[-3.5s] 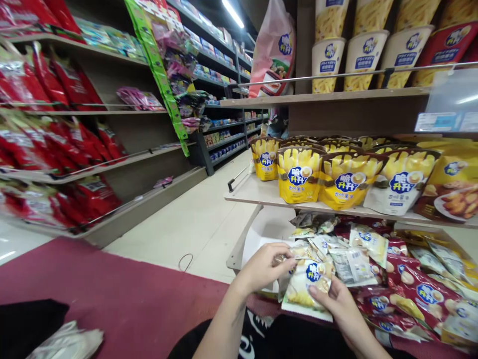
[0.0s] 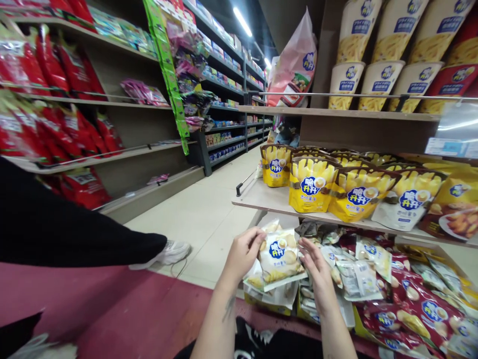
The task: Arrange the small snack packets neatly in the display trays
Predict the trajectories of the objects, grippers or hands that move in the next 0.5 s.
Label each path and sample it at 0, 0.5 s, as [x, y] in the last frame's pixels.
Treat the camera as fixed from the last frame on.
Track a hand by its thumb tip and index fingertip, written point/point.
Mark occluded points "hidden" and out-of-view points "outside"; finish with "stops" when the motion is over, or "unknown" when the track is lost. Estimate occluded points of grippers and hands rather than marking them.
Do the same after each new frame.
right hand: [304, 254]/[303, 242] [287, 273]/[294, 262]

